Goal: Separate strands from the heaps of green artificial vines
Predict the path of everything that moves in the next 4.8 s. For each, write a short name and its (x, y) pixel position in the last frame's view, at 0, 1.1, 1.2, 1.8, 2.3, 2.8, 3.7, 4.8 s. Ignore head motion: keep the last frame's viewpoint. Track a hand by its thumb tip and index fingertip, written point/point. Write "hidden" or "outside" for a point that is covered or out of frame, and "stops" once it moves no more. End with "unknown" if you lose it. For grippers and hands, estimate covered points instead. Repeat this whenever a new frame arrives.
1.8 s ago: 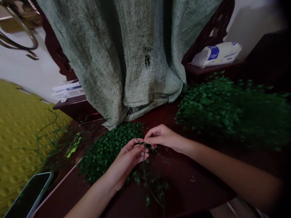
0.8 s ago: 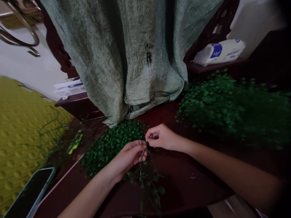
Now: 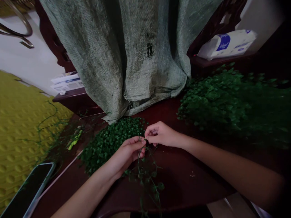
green leafy artificial vine strand: (146, 174) (150, 176) (149, 175) (148, 172) (148, 172) (147, 169) (150, 169) (158, 163)
thin bare green stem: (140, 150) (143, 151) (142, 150) (139, 149) (139, 148) (137, 148) (131, 147) (133, 147)
left hand: (149, 142)/(147, 143) (149, 143)/(147, 142) (148, 142)/(146, 141) (146, 141)/(145, 139) (144, 139)/(145, 136) (142, 138)/(143, 137) (140, 141)/(143, 137) (146, 144)/(147, 139)
right hand: (147, 141)/(147, 141) (159, 116)/(155, 113) (154, 121)/(151, 121) (146, 140)/(145, 138) (147, 131)/(148, 131) (149, 144)/(145, 145) (146, 146)/(144, 148) (147, 140)/(143, 143)

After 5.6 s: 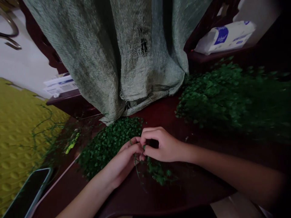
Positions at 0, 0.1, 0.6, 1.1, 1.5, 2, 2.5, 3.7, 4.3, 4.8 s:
green leafy artificial vine strand: (156, 171) (156, 174) (153, 181) (140, 176) (140, 178) (137, 181) (137, 181) (145, 165) (143, 169) (154, 176)
thin bare green stem: (134, 151) (136, 151) (137, 143) (134, 143) (133, 144) (132, 146) (131, 146) (130, 135) (125, 140) (124, 138)
left hand: (145, 151)/(144, 145) (145, 153)/(145, 147) (146, 157)/(147, 148) (144, 150)/(143, 146) (144, 147)/(143, 145) (144, 144)/(143, 145) (142, 144)/(143, 143) (134, 137)/(140, 128) (123, 134)/(124, 129) (127, 135)/(131, 133)
right hand: (146, 147)/(146, 151) (147, 149)/(147, 153) (149, 154)/(149, 158) (151, 149)/(153, 155) (150, 149)/(145, 153) (146, 138)/(137, 128) (144, 138)/(142, 141) (146, 129)/(141, 113) (149, 138)/(131, 134) (133, 169)/(139, 170)

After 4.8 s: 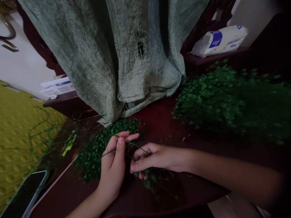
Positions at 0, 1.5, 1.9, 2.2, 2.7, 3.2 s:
green leafy artificial vine strand: (150, 177) (140, 145) (142, 140) (143, 134) (143, 130) (143, 125)
thin bare green stem: (121, 139) (102, 143) (102, 145) (103, 146) (96, 142) (82, 137)
left hand: (124, 136)/(129, 135) (103, 133)/(110, 140) (106, 136)/(111, 144) (107, 137)/(112, 145) (99, 132)/(107, 137) (86, 128)/(92, 131)
right hand: (130, 171)/(136, 172) (142, 143)/(144, 136) (145, 137)/(147, 133) (146, 136)/(149, 130) (140, 136)/(152, 128) (141, 122)/(153, 124)

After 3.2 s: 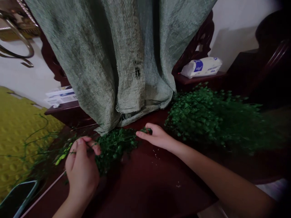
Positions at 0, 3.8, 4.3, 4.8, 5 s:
green leafy artificial vine strand: (137, 136) (136, 151) (136, 154) (143, 158) (144, 146)
right hand: (136, 133)/(146, 134) (144, 134)/(141, 135) (143, 131)/(142, 130) (145, 128)/(140, 129) (145, 125)/(143, 126)

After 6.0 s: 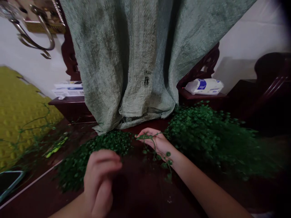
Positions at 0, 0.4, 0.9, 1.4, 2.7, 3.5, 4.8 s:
green leafy artificial vine strand: (156, 154) (152, 163) (150, 166) (144, 174) (146, 180) stops
right hand: (141, 137)/(142, 134) (136, 146)/(136, 142) (135, 150)/(136, 143) (135, 153)/(133, 150) (137, 149)/(136, 154) (140, 144)/(133, 129) (135, 149)/(129, 148)

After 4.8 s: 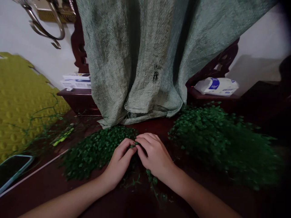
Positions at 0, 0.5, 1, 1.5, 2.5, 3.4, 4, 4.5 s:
green leafy artificial vine strand: (147, 177) (147, 177) (148, 177) (147, 179) (148, 187) (145, 191) stops
left hand: (135, 146)/(137, 150) (135, 145)/(136, 151) (136, 146)/(136, 152) (136, 148)/(138, 155) (136, 151)/(132, 161) (137, 154)/(138, 163) stops
right hand: (139, 145)/(133, 144) (139, 146)/(136, 146) (140, 146)/(137, 147) (142, 149)/(143, 150) (140, 155)/(143, 154) (138, 161)/(133, 159) stops

